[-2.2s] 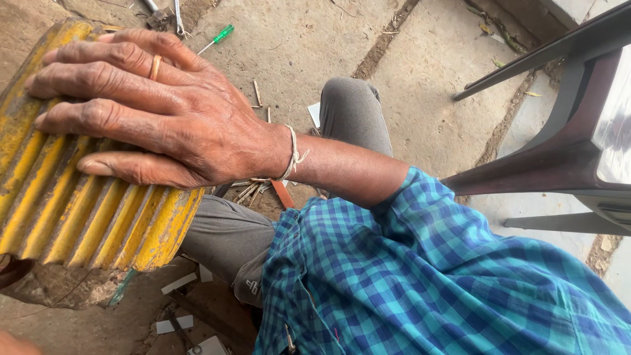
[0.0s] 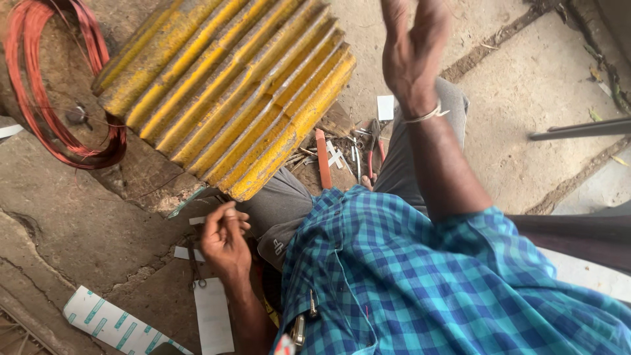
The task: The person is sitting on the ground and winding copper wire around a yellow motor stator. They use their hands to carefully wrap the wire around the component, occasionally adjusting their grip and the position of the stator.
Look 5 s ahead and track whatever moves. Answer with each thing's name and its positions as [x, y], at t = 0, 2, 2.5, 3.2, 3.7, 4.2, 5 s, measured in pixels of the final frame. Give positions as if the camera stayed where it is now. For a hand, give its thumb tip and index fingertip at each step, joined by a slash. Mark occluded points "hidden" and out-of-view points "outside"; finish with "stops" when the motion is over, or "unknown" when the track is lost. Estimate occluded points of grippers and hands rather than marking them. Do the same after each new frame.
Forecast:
left hand: [234, 211]/[234, 205] [276, 209]/[283, 221] [271, 209]/[278, 225] [260, 205]/[266, 223] [260, 200]/[267, 216] [269, 190]/[274, 193] [295, 198]/[286, 185]

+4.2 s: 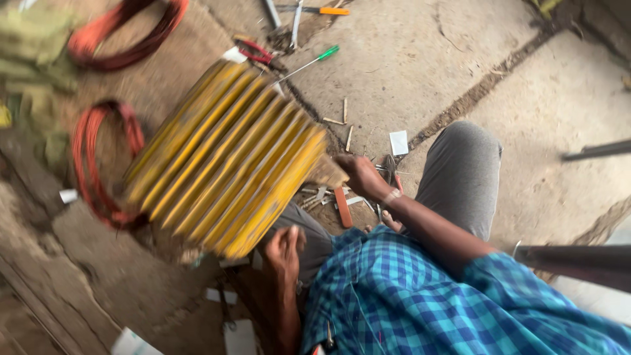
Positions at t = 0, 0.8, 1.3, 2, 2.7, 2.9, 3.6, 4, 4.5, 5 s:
left hand: [295, 227]/[300, 229] [317, 233]/[308, 222] [318, 231]/[314, 225] [315, 231]/[312, 224] [310, 235]/[306, 227] [312, 235]/[307, 229] [312, 240]/[308, 234] [309, 242]/[306, 236] [314, 243]/[310, 239] [315, 243]/[310, 235]
right hand: [338, 171]/[331, 160] [323, 228]/[317, 221] [325, 230]/[318, 223] [322, 232]/[315, 222] [319, 230]/[315, 222] [317, 235]/[319, 228] [316, 237]/[317, 231] [318, 233]/[317, 228] [320, 241]/[321, 234] [322, 239]/[322, 233]

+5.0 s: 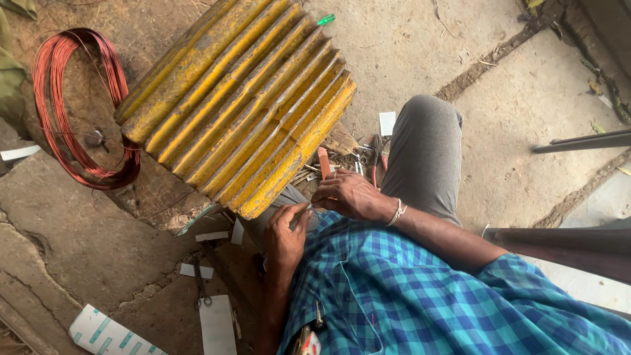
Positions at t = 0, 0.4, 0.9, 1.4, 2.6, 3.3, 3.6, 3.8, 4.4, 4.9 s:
left hand: [310, 211]/[305, 204] [311, 213]/[306, 206] [313, 214]/[308, 209] [312, 213]/[310, 210] [276, 207]/[278, 202] [272, 208]/[280, 197] [256, 212]/[282, 199] [259, 210]/[284, 198] [264, 206]/[267, 196] [266, 208]/[273, 196]
right hand: [318, 208]/[317, 202] [319, 207]/[317, 201] [317, 213]/[318, 205] [317, 213]/[317, 205] [323, 196]/[325, 190] stops

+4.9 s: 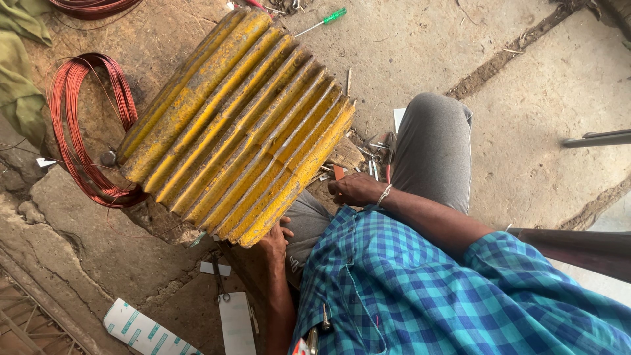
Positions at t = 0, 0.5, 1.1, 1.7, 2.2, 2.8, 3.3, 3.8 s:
yellow ribbed motor stator: [237, 128] [237, 128] [237, 128] [237, 128] [237, 128] [247, 144] [251, 150] [239, 160]
folded white insulation paper strip: hidden hidden [273, 208] [224, 248] [167, 294] [204, 171] hidden hidden
left hand: [277, 212]/[284, 200] [275, 209]/[275, 206] [274, 209]/[280, 213] [275, 216]/[277, 213] [176, 294]/[165, 296] [204, 162]/[199, 162] [208, 140]/[207, 137] [211, 165]/[199, 160]
right hand: [335, 201]/[339, 194] [336, 202]/[337, 193] [332, 187]/[329, 184] [333, 170]/[333, 163] [476, 11]/outside [268, 102]/[266, 57] [270, 114]/[274, 59] [245, 136]/[253, 88]

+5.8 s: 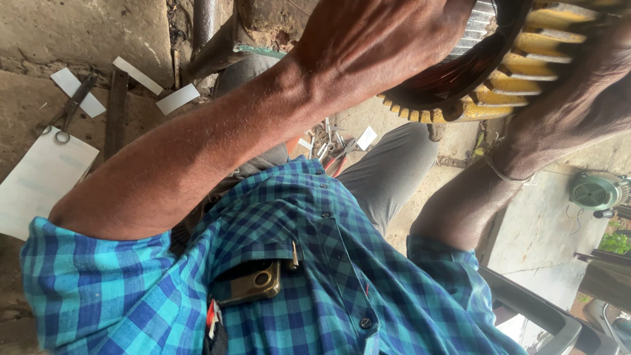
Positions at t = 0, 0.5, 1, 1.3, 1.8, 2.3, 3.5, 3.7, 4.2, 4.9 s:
yellow ribbed motor stator: [493, 44] [487, 46] [498, 35] [485, 36] [491, 38] [499, 28] [450, 20] [450, 9] [439, 28] [423, 102]
folded white insulation paper strip: hidden hidden hidden hidden outside outside outside outside outside [320, 80]
right hand: [620, 44]/[589, 14] [606, 45]/[579, 24] [622, 25]/[595, 11] [608, 24]/[588, 13] [608, 4]/[593, 12] outside/[622, 14] [467, 56]/[485, 21] [474, 44]/[489, 18] [488, 65]/[462, 38] [487, 97]/[475, 83]

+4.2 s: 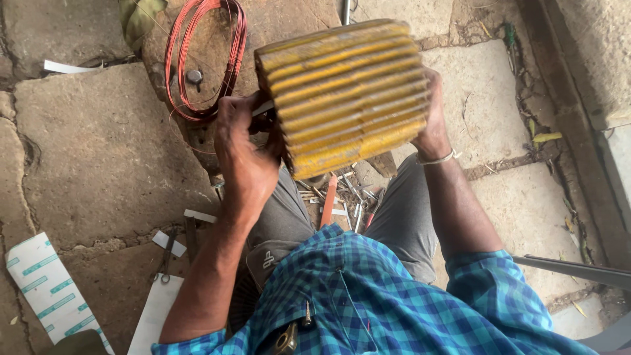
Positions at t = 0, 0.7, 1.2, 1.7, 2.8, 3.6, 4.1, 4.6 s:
yellow ribbed motor stator: [345, 99] [351, 154] [350, 125] [351, 103] [350, 104] [350, 99] [358, 119] [390, 114]
folded white insulation paper strip: [263, 107] [266, 178] [268, 129] [270, 108] [267, 122] [269, 118] [271, 116] [285, 124]
left hand: [281, 120]/[270, 92] [289, 151]/[278, 140] [257, 125]/[257, 106] [279, 115]/[275, 89] [278, 118]/[281, 97] [285, 115]/[287, 98] [293, 122]/[265, 79] [284, 123]/[259, 99]
right hand: [414, 93]/[391, 83] [401, 125]/[396, 117] [445, 100]/[408, 85] [429, 84]/[411, 76] [416, 90]/[407, 82] [402, 87]/[395, 89] [448, 91]/[412, 89] [450, 95]/[432, 86]

